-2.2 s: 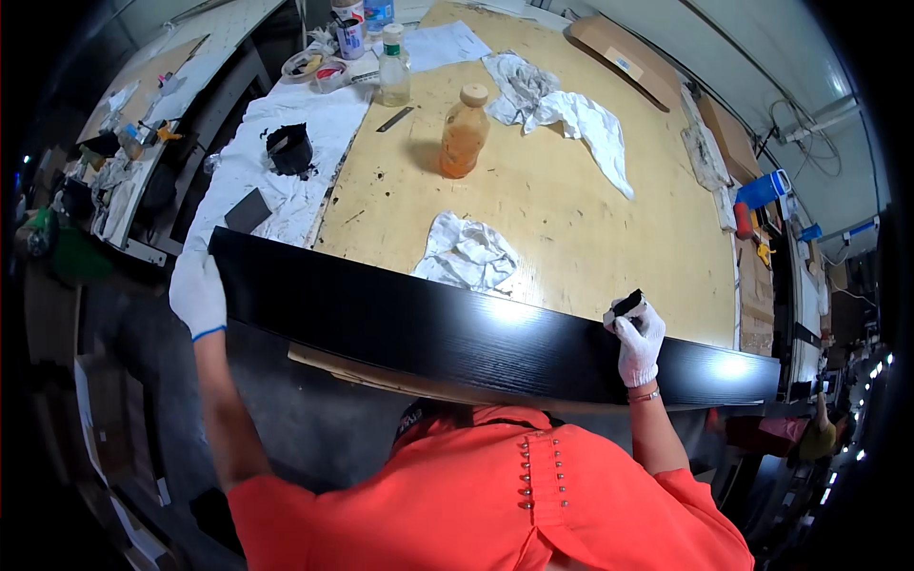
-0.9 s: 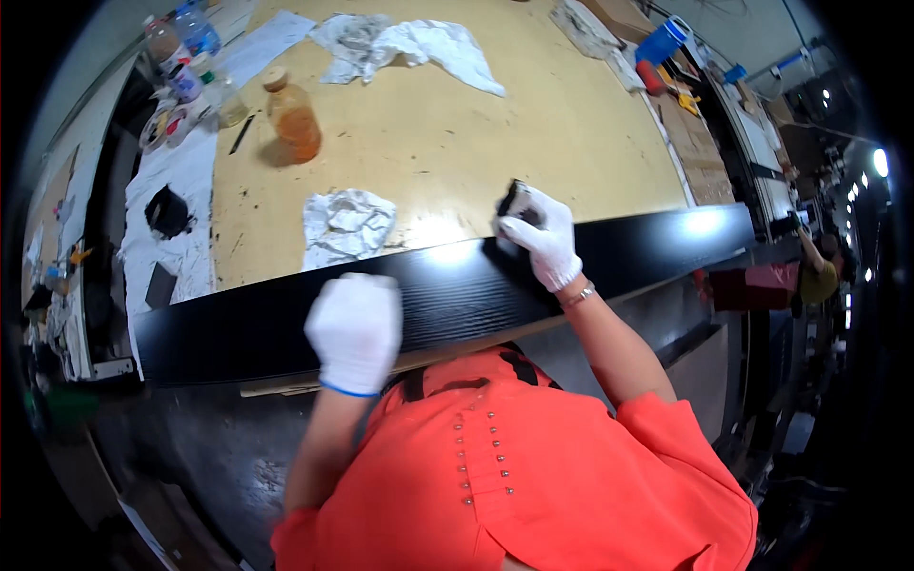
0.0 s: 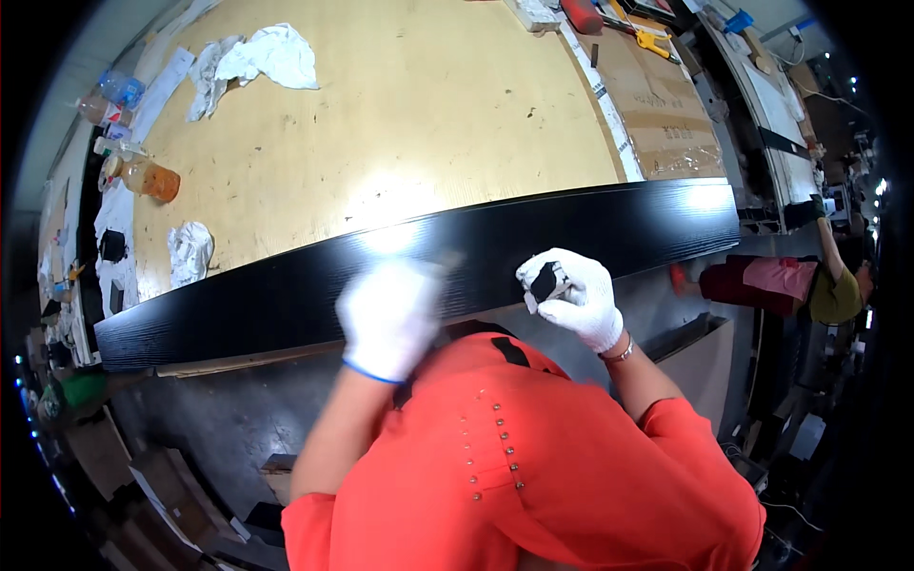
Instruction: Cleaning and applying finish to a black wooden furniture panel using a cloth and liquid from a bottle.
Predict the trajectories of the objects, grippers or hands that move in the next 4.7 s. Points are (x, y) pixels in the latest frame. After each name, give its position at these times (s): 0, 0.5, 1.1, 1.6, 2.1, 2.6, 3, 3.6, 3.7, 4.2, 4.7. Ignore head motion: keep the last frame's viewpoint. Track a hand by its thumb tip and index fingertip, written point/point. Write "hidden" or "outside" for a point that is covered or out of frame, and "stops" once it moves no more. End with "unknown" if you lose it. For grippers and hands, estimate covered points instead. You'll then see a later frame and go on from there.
thin metal scraper blade: (448, 263) (177, 309) (416, 254) (612, 212) (656, 239) (691, 248) (711, 207) (696, 204) (700, 208) (718, 229) hidden
small folded black and grey sandpaper: (544, 284) (554, 292) (530, 269) (646, 330) (690, 335) (695, 306) (690, 259) (712, 282) (719, 287) (756, 282) (718, 198)
left hand: (396, 267)/(396, 275) (204, 305)/(203, 308) (394, 269)/(396, 262) (589, 214)/(610, 215) (664, 227)/(673, 228) (703, 227)/(712, 232) (714, 204)/(718, 209) (701, 199)/(703, 201) (704, 173)/(703, 176) (718, 233)/(719, 231) (509, 211)/(510, 237)
right hand: (536, 312)/(539, 294) (552, 313)/(545, 286) (524, 292)/(534, 282) (637, 341)/(640, 345) (684, 339)/(682, 336) (691, 317)/(693, 316) (686, 273)/(692, 270) (709, 292)/(712, 293) (715, 300)/(717, 304) (755, 290)/(751, 280) (715, 208)/(709, 199)

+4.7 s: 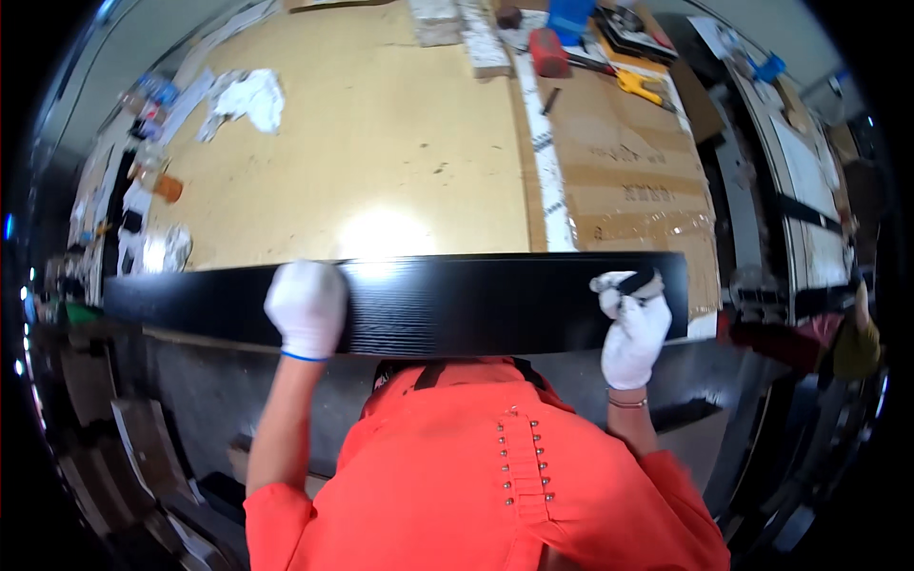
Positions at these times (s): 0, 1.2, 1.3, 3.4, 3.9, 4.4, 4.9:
crumpled white rag: (176, 248) (176, 248) (176, 248) (123, 354) (127, 366) (118, 346) (115, 335)
thin metal scraper blade: hidden (245, 312) (253, 314) (154, 242) stops
small folded black and grey sandpaper: (634, 284) (504, 173) (504, 173) (132, 229) (111, 294) (111, 255) (113, 261)
left hand: (352, 269)/(348, 292) (240, 312)/(237, 320) (261, 324)/(257, 331) (121, 355)/(124, 340) (127, 366)/(133, 355) (120, 344)/(126, 334) (116, 331)/(120, 322)
right hand: (625, 298)/(620, 284) (494, 194)/(516, 178) (491, 192)/(514, 176) (133, 241)/(135, 231) (113, 293)/(113, 293) (113, 261)/(113, 261) (114, 263)/(117, 259)

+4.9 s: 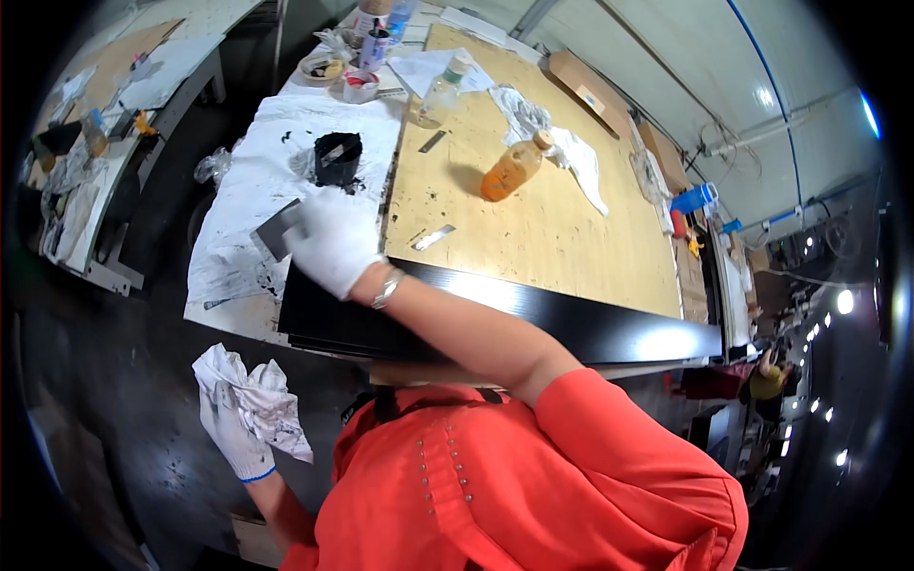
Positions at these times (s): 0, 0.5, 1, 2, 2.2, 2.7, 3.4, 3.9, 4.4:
crumpled white rag: (261, 400) (226, 369) (287, 301) (552, 312) (543, 308) (634, 320) (659, 318) (656, 310) (654, 308)
small folded black and grey sandpaper: (293, 221) (316, 244) (504, 289) (680, 324) (634, 305) (671, 308) (707, 317) (703, 317) (711, 328)
left hand: (220, 383)/(213, 359) (189, 353)/(171, 321) (264, 282)/(233, 241) (540, 323)/(547, 291) (531, 320)/(541, 289) (618, 329)/(632, 303) (657, 325)/(659, 307) (660, 317)/(656, 305) (660, 316)/(655, 304)
right hand: (305, 228)/(306, 220) (329, 261)/(334, 255) (525, 292)/(522, 292) (672, 321)/(667, 323) (641, 314)/(635, 313) (673, 317)/(668, 312) (707, 322)/(706, 322) stops

